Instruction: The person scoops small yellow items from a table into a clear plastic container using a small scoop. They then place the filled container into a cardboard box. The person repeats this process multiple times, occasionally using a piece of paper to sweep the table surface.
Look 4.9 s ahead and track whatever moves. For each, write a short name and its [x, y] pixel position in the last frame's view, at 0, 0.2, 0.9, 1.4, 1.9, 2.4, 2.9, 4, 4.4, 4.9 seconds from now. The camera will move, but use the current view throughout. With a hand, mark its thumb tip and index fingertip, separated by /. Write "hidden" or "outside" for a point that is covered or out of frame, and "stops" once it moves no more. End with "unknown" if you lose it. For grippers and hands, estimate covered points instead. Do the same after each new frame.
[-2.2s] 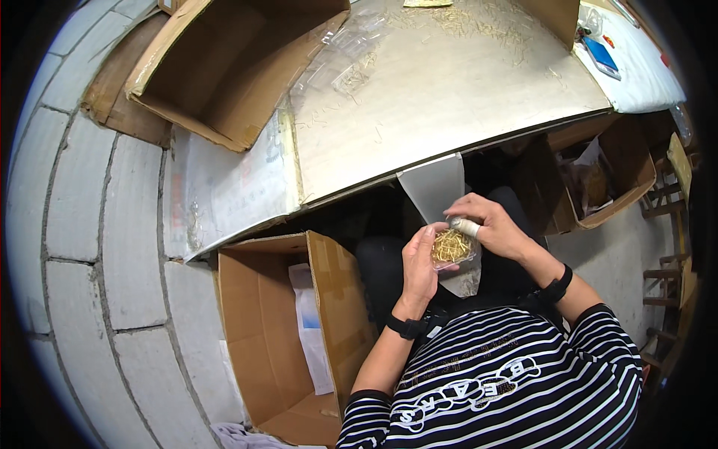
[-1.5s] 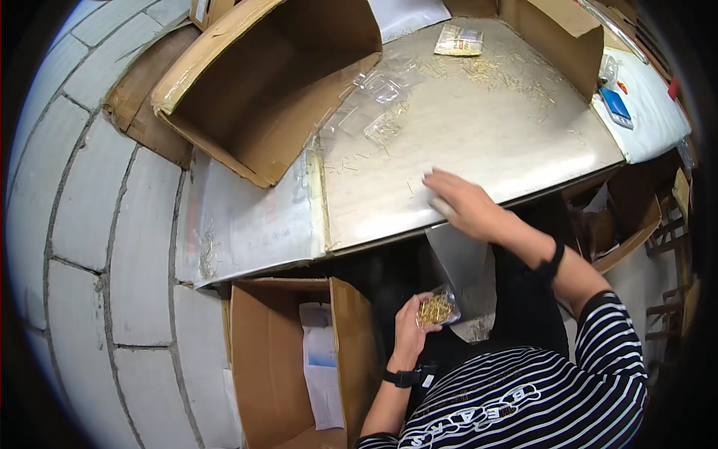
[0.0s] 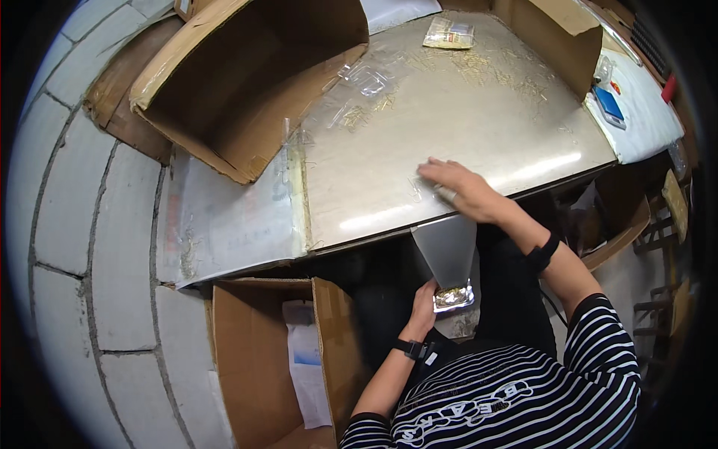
clear plastic container: [453, 297] [455, 291] [445, 309] [440, 305] [417, 304] [323, 305] [329, 314] hidden hidden hidden
left hand: [435, 279]/[448, 282] [436, 275]/[449, 273] [429, 294]/[441, 293] [419, 291]/[432, 286] [386, 291]/[409, 283] [286, 300]/[311, 288] [313, 320]/[317, 314] [353, 293]/[351, 289] [318, 304]/[321, 301] [318, 121]/[315, 117]
right hand: [441, 191]/[423, 173] [439, 226]/[419, 211] [476, 300]/[469, 280] [457, 301]/[447, 281] [437, 315]/[428, 279] [416, 299]/[394, 272] [477, 280]/[453, 268] [477, 286]/[459, 275] [480, 256]/[467, 242] [473, 63]/[487, 53]

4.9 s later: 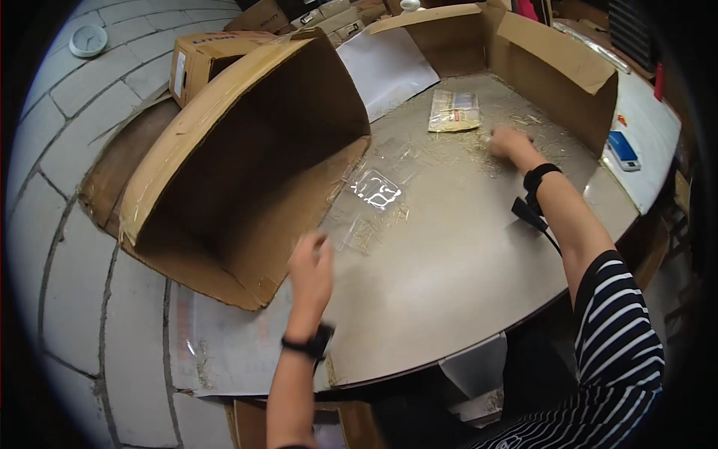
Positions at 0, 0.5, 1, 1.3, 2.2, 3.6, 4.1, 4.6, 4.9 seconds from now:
clear plastic container: [372, 191] [385, 202] [408, 322] [432, 424] [487, 403] [480, 426] [459, 419] [483, 394] [481, 406]
pile of small gold pins: [485, 148] [475, 229] [455, 248] [471, 267] [478, 391] [476, 416] [455, 410] [481, 389] [479, 401]
left hand: [330, 244]/[325, 237] [361, 198]/[353, 202] [391, 322]/[381, 302] [425, 426]/[418, 407] [459, 383]/[477, 378] [473, 417]/[475, 399] [447, 410]/[451, 398] [459, 378]/[474, 372] [463, 393]/[476, 387]
right hand: [486, 141]/[497, 123] [484, 247]/[475, 215] [458, 257]/[451, 231] [472, 244]/[467, 221] [520, 390]/[506, 383] [469, 406]/[465, 398] [481, 376]/[476, 358] [491, 376]/[477, 369] [526, 381]/[520, 374]

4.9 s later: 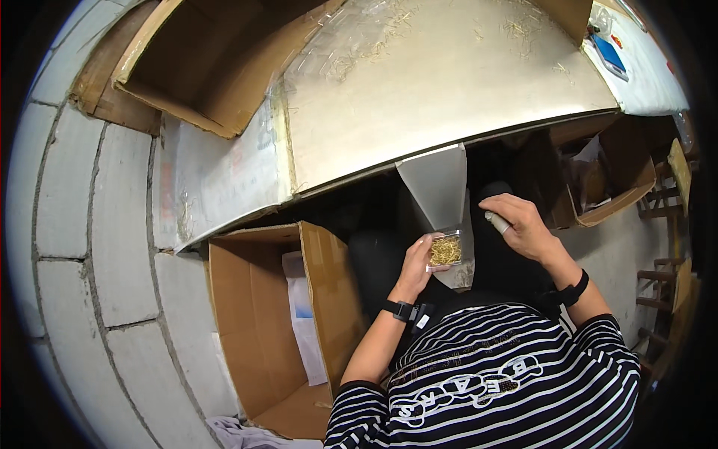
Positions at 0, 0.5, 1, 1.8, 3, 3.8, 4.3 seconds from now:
clear plastic container: [445, 250] [387, 256] [266, 271] hidden hidden hidden hidden
clear plastic container: hidden hidden hidden hidden [331, 82] [395, 223] [445, 241]
pile of small gold pins: [445, 251] [387, 257] [266, 271] hidden hidden hidden hidden
left hand: [428, 234]/[442, 232] [359, 250]/[377, 238] [250, 266]/[254, 261] [327, 248]/[327, 244] [327, 83]/[311, 90] [360, 204]/[381, 200] [422, 223]/[436, 224]
right hand: [490, 219]/[483, 206] [463, 232]/[451, 220] [465, 239]/[449, 228] [467, 259]/[460, 249] [509, 15]/[517, 4] [435, 91]/[430, 68] [393, 115]/[386, 92]

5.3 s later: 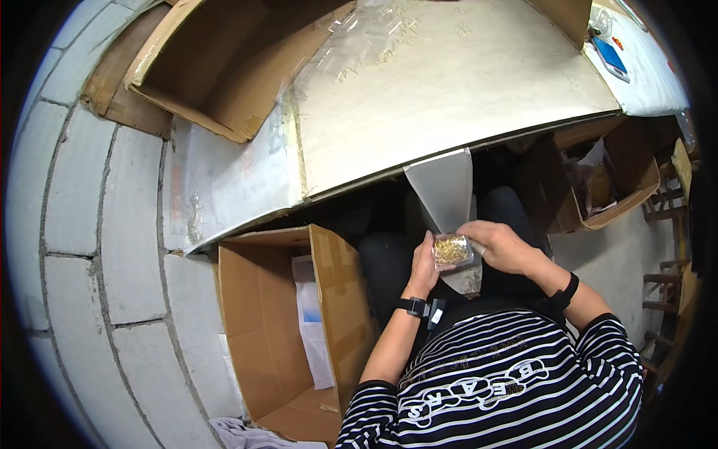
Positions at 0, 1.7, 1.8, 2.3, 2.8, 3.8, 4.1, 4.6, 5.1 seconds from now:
clear plastic container: [452, 250] [445, 250] [449, 251] [460, 242] [456, 264] [441, 243] [385, 248] [294, 277] hidden
left hand: [429, 232]/[449, 236] [424, 236]/[442, 237] [425, 233]/[443, 235] [439, 226]/[453, 226] [438, 241]/[455, 244] [414, 231]/[429, 226] [345, 239]/[371, 229] [275, 274]/[279, 271] [296, 268]/[298, 265]
right hand: [477, 244]/[462, 234] [434, 132]/[412, 114] [423, 120]/[411, 99] [474, 224]/[458, 204] [467, 246]/[457, 225] [467, 242]/[455, 218] [472, 221]/[460, 202] [496, 172]/[479, 143] [529, 117]/[515, 91]

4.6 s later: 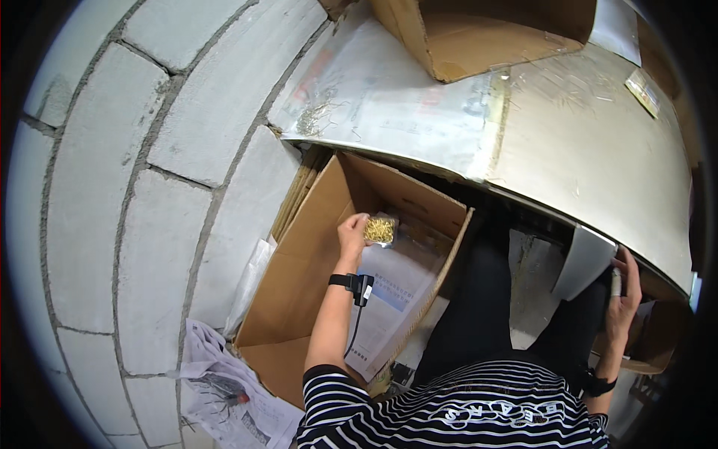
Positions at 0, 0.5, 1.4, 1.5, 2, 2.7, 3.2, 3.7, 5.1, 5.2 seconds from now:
printed plastic packet: [644, 92] [644, 92] [644, 92] [630, 77] [612, 59] stops
left hand: [365, 215]/[369, 215] [369, 218]/[371, 216] [350, 180]/[342, 181] [341, 186]/[333, 187] [535, 104]/[537, 100] [556, 92]/[562, 72] [523, 77]/[526, 42] [501, 79]/[493, 59] [509, 129]/[502, 126] [508, 133]/[500, 129]
right hand: [618, 278]/[625, 249] [654, 256]/[659, 230] [654, 119]/[661, 116] [642, 114]/[646, 106] [591, 158]/[589, 132] [582, 158]/[582, 131] [582, 174]/[583, 148] stops

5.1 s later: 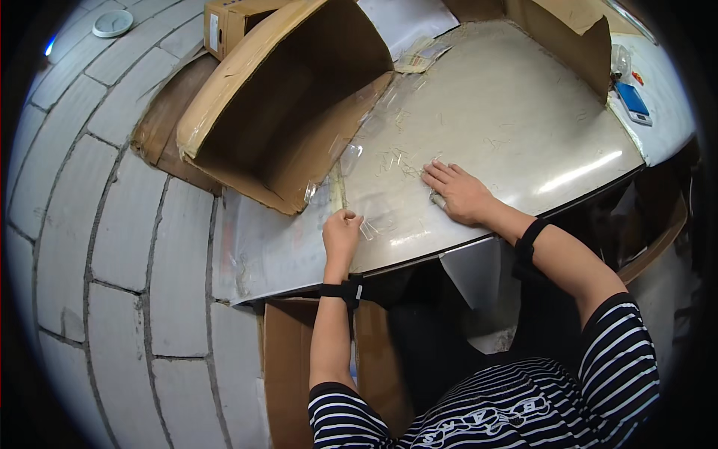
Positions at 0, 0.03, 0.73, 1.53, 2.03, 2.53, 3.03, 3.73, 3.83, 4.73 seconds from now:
clear plastic container: [376, 222] [377, 223] [387, 227] [442, 327] [488, 311] [489, 312] [473, 321] [477, 309] [479, 309] [489, 311]
left hand: [358, 216]/[354, 216] [359, 219]/[354, 219] [358, 217]/[352, 223] [429, 319]/[438, 311] [468, 291]/[485, 288] [469, 297]/[486, 296] [463, 300]/[473, 300] [474, 298]/[481, 297] stops
right hand: [439, 195]/[426, 175] [438, 195]/[426, 175] [442, 194]/[428, 174] [439, 195]/[432, 172] [451, 242]/[452, 217] [541, 269]/[532, 253] [586, 109]/[592, 96] [392, 144]/[394, 123] [384, 168]/[382, 147] [439, 237]/[426, 216]

